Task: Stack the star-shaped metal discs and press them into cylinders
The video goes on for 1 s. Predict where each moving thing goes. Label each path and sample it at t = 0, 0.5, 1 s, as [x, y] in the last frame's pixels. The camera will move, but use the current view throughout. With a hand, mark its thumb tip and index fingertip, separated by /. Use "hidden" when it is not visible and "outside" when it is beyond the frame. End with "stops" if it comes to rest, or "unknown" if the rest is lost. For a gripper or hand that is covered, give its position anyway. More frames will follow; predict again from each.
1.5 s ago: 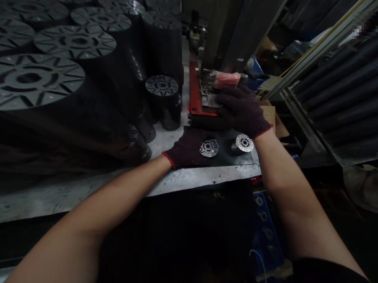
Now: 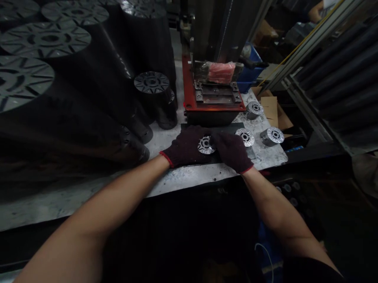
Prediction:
small metal cylinder with shiny slotted top: [245, 138] [239, 141] [233, 143]
right hand: [213, 136]/[208, 141] [213, 135]/[207, 123] [240, 115]/[227, 121]

